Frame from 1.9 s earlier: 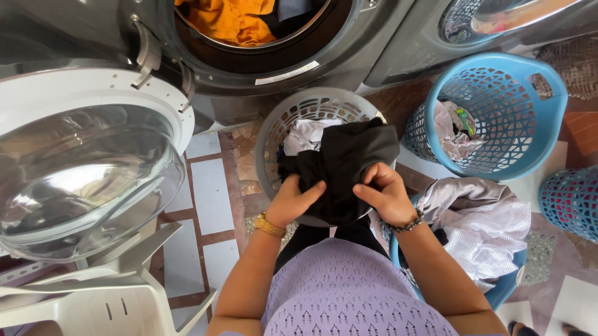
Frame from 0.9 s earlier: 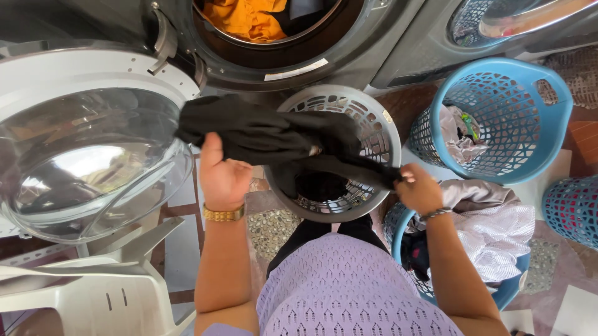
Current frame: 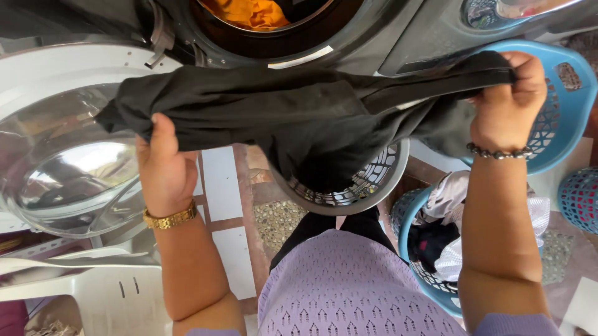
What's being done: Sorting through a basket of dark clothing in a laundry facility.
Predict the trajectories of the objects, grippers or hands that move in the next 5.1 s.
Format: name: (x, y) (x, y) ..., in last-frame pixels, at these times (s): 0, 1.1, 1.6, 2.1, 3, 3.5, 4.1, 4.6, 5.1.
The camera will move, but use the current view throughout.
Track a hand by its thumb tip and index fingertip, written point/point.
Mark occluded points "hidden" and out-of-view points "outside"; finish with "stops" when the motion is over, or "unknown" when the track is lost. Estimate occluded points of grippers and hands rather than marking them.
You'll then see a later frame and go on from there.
black T-shirt with printed graphic: (308, 110) (309, 161) (341, 148) (326, 164) (337, 170) (312, 141) (321, 137) (335, 168) (347, 166)
left hand: (157, 120)/(162, 100) (303, 151)/(298, 153) (322, 176)/(311, 144) (281, 154)/(292, 153) (297, 160)/(294, 153) (293, 134)/(281, 113) (289, 149)/(288, 122) (338, 145)/(320, 140) (327, 148)/(312, 146)
right hand: (491, 69)/(500, 63) (317, 198)/(326, 157) (349, 156)/(347, 160) (372, 160)/(366, 162) (357, 174)/(357, 163) (366, 159)/(363, 132) (349, 171)/(352, 155) (359, 168)/(369, 150) (454, 156)/(478, 160)

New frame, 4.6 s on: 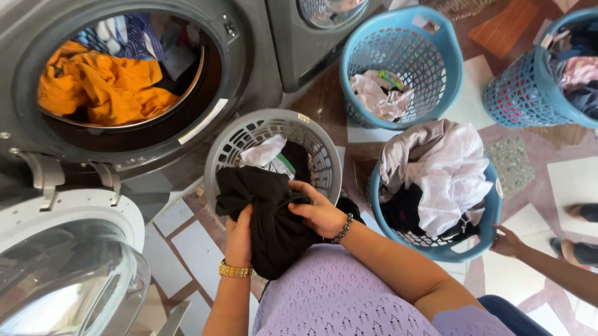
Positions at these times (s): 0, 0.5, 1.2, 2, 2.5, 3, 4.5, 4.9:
black T-shirt with printed graphic: (266, 217) (279, 205) (280, 207) (270, 211) (269, 206) (224, 210) (239, 221) (232, 210)
left hand: (254, 198)/(241, 197) (250, 202)/(239, 205) (255, 216)/(256, 208) (250, 214)/(231, 208) (242, 219)/(247, 213) (155, 238)/(150, 205) (237, 255)/(223, 238) (217, 248)/(203, 241)
right hand: (285, 206)/(288, 182) (367, 139)/(388, 130) (300, 186)/(308, 160) (284, 199)/(288, 204) (289, 195)/(282, 196) (293, 190)/(299, 195) (285, 221)/(266, 186) (293, 198)/(286, 189)

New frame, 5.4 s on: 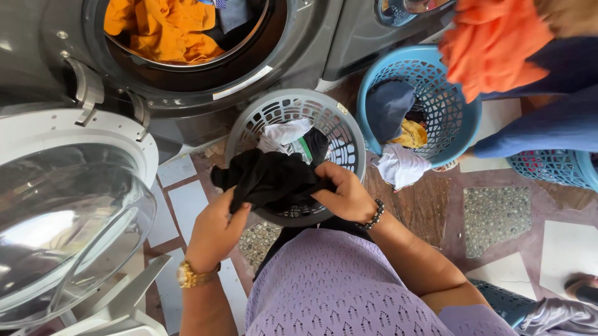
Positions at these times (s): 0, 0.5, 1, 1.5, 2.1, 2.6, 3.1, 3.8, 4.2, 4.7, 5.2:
black T-shirt with printed graphic: (269, 180) (268, 180) (268, 181) (278, 175) (267, 201) (296, 170) (278, 184) (293, 177) (228, 177) (282, 184) (280, 192)
left hand: (248, 204)/(244, 191) (200, 201)/(214, 194) (181, 198)/(176, 205) (259, 210)/(253, 199) (255, 190)/(252, 185) (309, 221)/(272, 173) (271, 200)/(263, 181) (305, 214)/(283, 183) (211, 194)/(214, 186) (260, 205)/(279, 197) (236, 198)/(259, 181)
right hand: (317, 195)/(314, 183) (331, 180)/(335, 163) (363, 152)/(362, 140) (330, 180)/(330, 168) (286, 233)/(280, 177) (308, 194)/(303, 181) (301, 216)/(301, 169) (313, 168)/(306, 170) (293, 209)/(287, 195) (293, 197)/(294, 184) (297, 208)/(289, 187)

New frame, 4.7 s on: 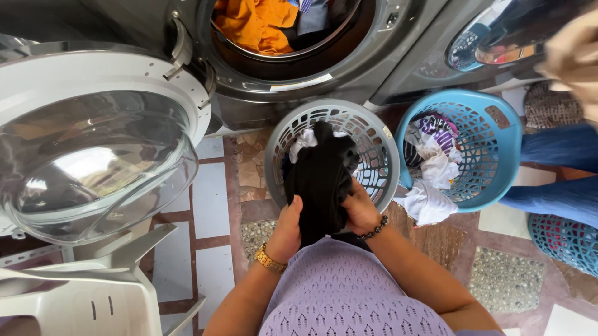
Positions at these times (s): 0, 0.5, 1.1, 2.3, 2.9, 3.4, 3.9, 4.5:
black T-shirt with printed graphic: (320, 182) (316, 189) (302, 164) (290, 160) (298, 26) stops
black shorts with elastic waistband: hidden hidden hidden (307, 192) (307, 192) (307, 192) (307, 192) (295, 189)
left hand: (300, 194)/(317, 193) (278, 182)/(299, 173) (308, 181)/(298, 179) (283, 145)/(286, 145) (321, 181)/(318, 182) (297, 212)/(296, 213) (305, 182)/(305, 184) (297, 185)/(296, 185)
right hand: (329, 196)/(332, 185) (334, 207)/(332, 185) (341, 213)/(356, 163) (355, 219)/(355, 202) (356, 222)/(357, 207) (344, 237)/(344, 222) (350, 231)/(349, 219) (352, 222)/(352, 214)

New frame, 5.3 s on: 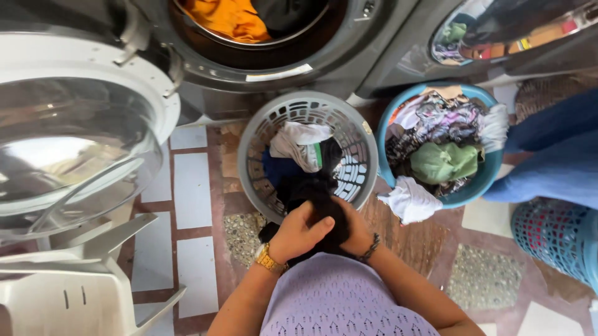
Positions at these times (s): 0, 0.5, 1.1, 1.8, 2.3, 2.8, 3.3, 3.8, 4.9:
black shorts with elastic waistband: (313, 207) (377, 176) (343, 171) (324, 195) (319, 204) (333, 213) (334, 207) (335, 201) (355, 185)
left hand: (331, 220)/(325, 221) (327, 216)/(326, 187) (287, 164)/(288, 154) (331, 247)/(324, 207) (342, 239)/(339, 237) (371, 283)/(353, 277) (361, 257)/(346, 241) (320, 243)/(319, 227) (310, 222)/(322, 224)
right hand: (327, 227)/(331, 197) (403, 185)/(405, 175) (419, 182)/(425, 171) (348, 241)/(337, 221) (358, 236)/(361, 222) (355, 244)/(353, 237) (367, 240)/(362, 233) (371, 218)/(364, 212) (405, 198)/(403, 194)

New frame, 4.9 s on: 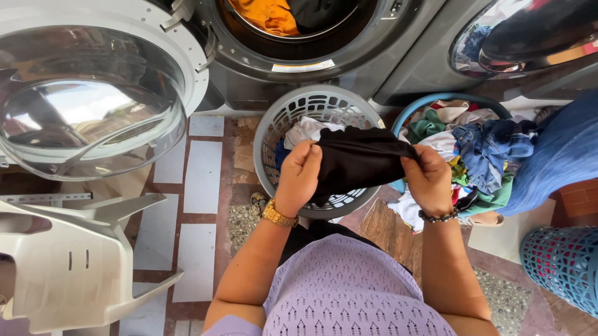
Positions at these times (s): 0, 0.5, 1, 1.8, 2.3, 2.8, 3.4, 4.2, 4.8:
black shorts with elastic waistband: (355, 161) (337, 165) (353, 171) (338, 160) (329, 192) (336, 196) (323, 181) (328, 187) (338, 175)
left hand: (316, 149)/(326, 155) (325, 141)/(340, 136) (338, 184)/(330, 170) (292, 144)/(297, 153) (312, 167)/(313, 172) (325, 181)/(329, 170) (339, 193)/(340, 200) (360, 218)/(334, 225) (315, 182)/(302, 165)
right hand: (405, 158)/(404, 153) (342, 184)/(343, 179) (388, 152)/(382, 153) (376, 190)/(375, 190) (350, 176)/(346, 164) (342, 172)/(341, 170) (341, 187)/(340, 171) (340, 183)/(340, 184) (382, 154)/(380, 150)

